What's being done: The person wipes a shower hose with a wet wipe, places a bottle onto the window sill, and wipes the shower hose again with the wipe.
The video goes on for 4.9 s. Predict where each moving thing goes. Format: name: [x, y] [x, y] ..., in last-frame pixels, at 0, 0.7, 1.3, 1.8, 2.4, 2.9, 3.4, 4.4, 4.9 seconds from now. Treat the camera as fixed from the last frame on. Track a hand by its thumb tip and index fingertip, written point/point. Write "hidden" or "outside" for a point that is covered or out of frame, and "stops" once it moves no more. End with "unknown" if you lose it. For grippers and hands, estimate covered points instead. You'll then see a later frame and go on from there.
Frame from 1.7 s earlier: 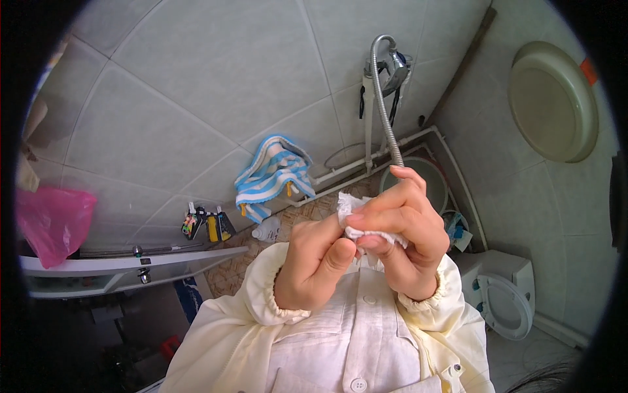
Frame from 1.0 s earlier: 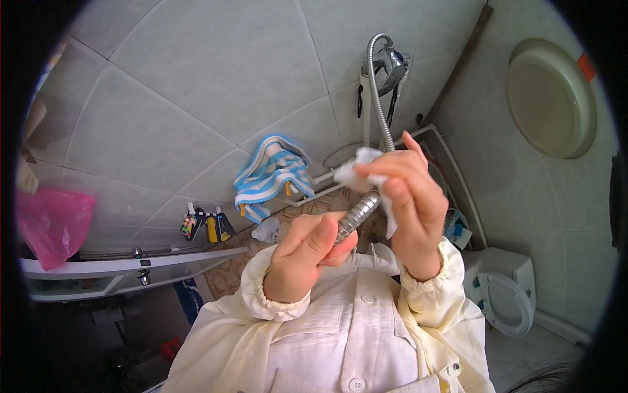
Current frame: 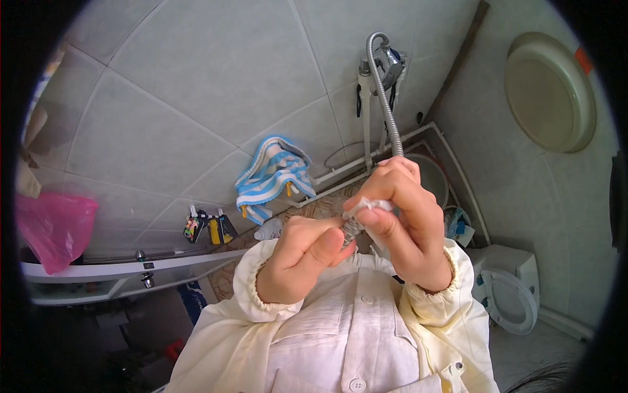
white wet wipe: [371, 211] [368, 210] [372, 186] [347, 188] [372, 225] [355, 204] [411, 165] [362, 200] [365, 218]
metal shower hose: [397, 151] [395, 147] [375, 137] [373, 153] [381, 156] [385, 159] [378, 163] [373, 147] [373, 146]
left hand: [341, 236]/[333, 263] [322, 210]/[337, 254] [315, 205]/[321, 254] [318, 221]/[334, 255] [351, 240]/[335, 251] [323, 224]/[337, 241] [332, 229]/[325, 249] [344, 250]/[328, 244] [352, 250]/[337, 242]
right hand: [360, 218]/[356, 211] [365, 218]/[354, 208] [418, 192]/[366, 183] [363, 221]/[351, 197] [365, 218]/[360, 211] [364, 231]/[352, 212] [431, 169]/[409, 150] [374, 227]/[361, 206] [366, 224]/[351, 220]

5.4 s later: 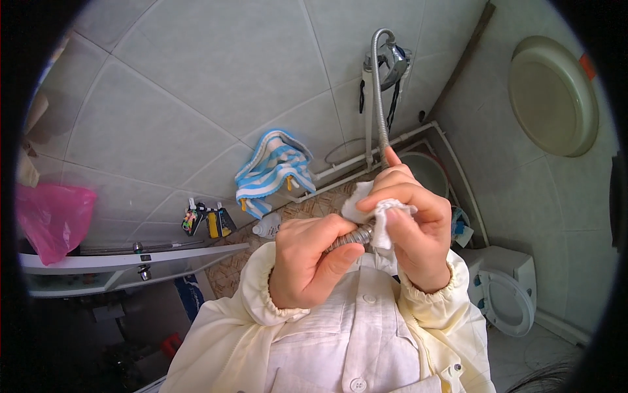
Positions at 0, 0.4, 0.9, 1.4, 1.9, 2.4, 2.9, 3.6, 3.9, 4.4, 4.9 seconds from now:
white wet wipe: [379, 214] [369, 214] [367, 219] [362, 217] [365, 216] [383, 190] [370, 193] [375, 211] [376, 210] [382, 211] [380, 215]
metal shower hose: [385, 147] [389, 159] [387, 162] [382, 153] [383, 147] [386, 140] [381, 142] stops
left hand: [368, 249]/[351, 239] [369, 249]/[352, 239] [349, 243]/[345, 235] [341, 237]/[346, 228] [353, 234]/[350, 228] [352, 230]/[350, 233] [355, 231]/[350, 231] [356, 238]/[349, 249] [364, 242]/[351, 244] [375, 237]/[354, 228] [359, 232]/[347, 241]
right hand: [384, 215]/[364, 207] [377, 238]/[360, 217] [373, 244]/[353, 221] [366, 241]/[346, 216] [375, 236]/[350, 215] [399, 198]/[386, 161] [374, 227]/[373, 209] [377, 241]/[376, 226] [383, 233]/[383, 224] [382, 229]/[385, 217] [378, 235]/[377, 221]

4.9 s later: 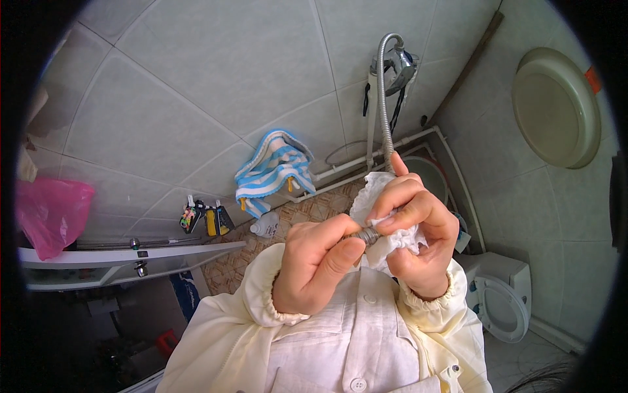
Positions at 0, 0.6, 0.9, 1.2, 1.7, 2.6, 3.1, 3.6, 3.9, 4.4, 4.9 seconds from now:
white wet wipe: [387, 226] [385, 225] [385, 226] [391, 215] [374, 212] [410, 182] [383, 227] [392, 200] [380, 246] [380, 234] [403, 185]
metal shower hose: [390, 157] [388, 160] [392, 162] [399, 157] [387, 156] [391, 144] [386, 154] [393, 147] [390, 152] [385, 158] [395, 160]
left hand: [366, 243]/[353, 250] [362, 246]/[348, 262] [358, 243]/[348, 269] [351, 237]/[360, 257] [343, 238]/[362, 238] [340, 233]/[343, 247] [330, 226]/[330, 266] [363, 253]/[336, 265] [362, 255]/[340, 263] [360, 255]/[346, 250] [354, 257]/[343, 240]
right hand: [384, 245]/[384, 232] [383, 254]/[382, 236] [393, 244]/[379, 230] [390, 240]/[378, 216] [385, 241]/[372, 221] [421, 193]/[413, 167] [380, 217]/[358, 205] [403, 209]/[397, 195] [382, 244]/[366, 226] [377, 236]/[360, 226] [432, 194]/[422, 157]

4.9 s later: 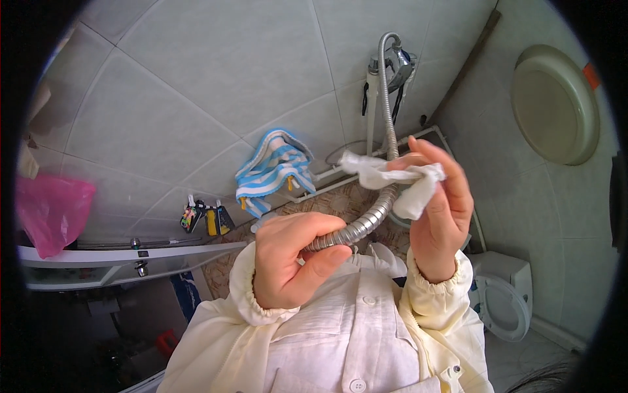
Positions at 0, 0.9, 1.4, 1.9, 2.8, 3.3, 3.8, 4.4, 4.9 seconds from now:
white wet wipe: [400, 179] [404, 196] [383, 182] [370, 214] [384, 196] [395, 170] [384, 196] [391, 213] [418, 181]
metal shower hose: [392, 153] [389, 152] [392, 142] [380, 145] [390, 131] [392, 121] [389, 143] [401, 158] [410, 144]
left hand: [353, 250]/[342, 233] [368, 233]/[355, 216] [346, 220]/[347, 221] [347, 221]/[341, 210] [367, 194]/[357, 187] [374, 205]/[363, 192] [381, 220]/[366, 201] [378, 232]/[367, 216] [355, 232]/[368, 225]
right hand: [430, 187]/[419, 151] [408, 181]/[388, 175] [395, 197]/[394, 183] [367, 212]/[361, 194] [378, 200]/[375, 179] [399, 197]/[399, 174] [380, 211]/[387, 197] [384, 227]/[387, 213] [446, 192]/[443, 185]

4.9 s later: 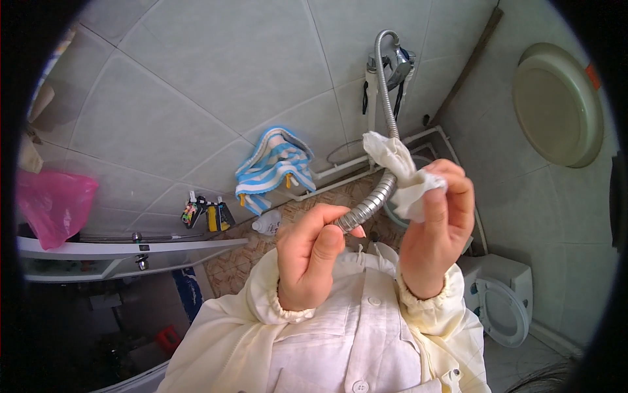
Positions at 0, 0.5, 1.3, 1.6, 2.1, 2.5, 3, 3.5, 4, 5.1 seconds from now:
white wet wipe: [404, 177] [384, 178] [374, 161] [382, 168] [367, 182] [348, 192] [401, 182] [363, 208] [361, 201] [396, 178]
metal shower hose: [394, 140] [387, 133] [374, 137] [374, 137] [381, 137] [370, 140] [371, 146] [377, 145] [379, 135] [384, 143]
left hand: [336, 227]/[353, 222] [348, 234]/[358, 229] [327, 230]/[350, 241] [340, 224]/[350, 219] [327, 222]/[339, 222] [330, 220]/[344, 223] [310, 210]/[331, 226] [347, 213]/[343, 223] [328, 202]/[340, 212] [326, 200]/[348, 202]
right hand: [433, 189]/[431, 181] [371, 228]/[375, 210] [388, 179]/[380, 158] [402, 181]/[389, 163] [376, 219]/[372, 194] [344, 210]/[340, 192] [390, 205]/[395, 190] [366, 201]/[363, 183] [365, 202]/[355, 179] [361, 214]/[359, 191]

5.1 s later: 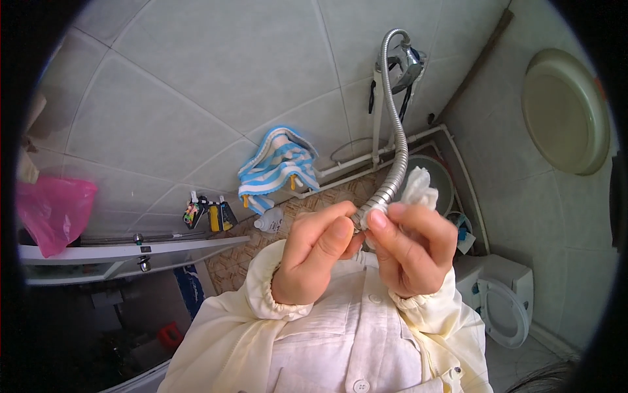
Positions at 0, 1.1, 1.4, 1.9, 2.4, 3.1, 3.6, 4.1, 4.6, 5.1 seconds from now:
white wet wipe: [412, 196] [381, 223] [379, 218] [381, 216] [417, 197] [384, 187] [387, 193] [373, 205] [378, 204] [416, 189]
metal shower hose: [400, 159] [395, 149] [396, 150] [387, 148] [397, 150] [395, 151] [386, 141] [382, 139] [389, 143] [403, 139]
left hand: [340, 220]/[360, 218] [334, 211]/[347, 251] [353, 221]/[340, 237] [372, 223]/[359, 212] [360, 214]/[350, 195] [349, 206]/[345, 198] [317, 182]/[341, 205] [343, 204]/[347, 214] [360, 210]/[349, 201] [356, 208]/[355, 216]
right hand: [373, 230]/[376, 213] [381, 210]/[376, 188] [379, 212]/[371, 190] [369, 193]/[364, 181] [417, 193]/[430, 182] [360, 209]/[359, 186] [375, 209]/[381, 196] [371, 194]/[362, 170] [380, 192]/[373, 176] [412, 175]/[402, 158]

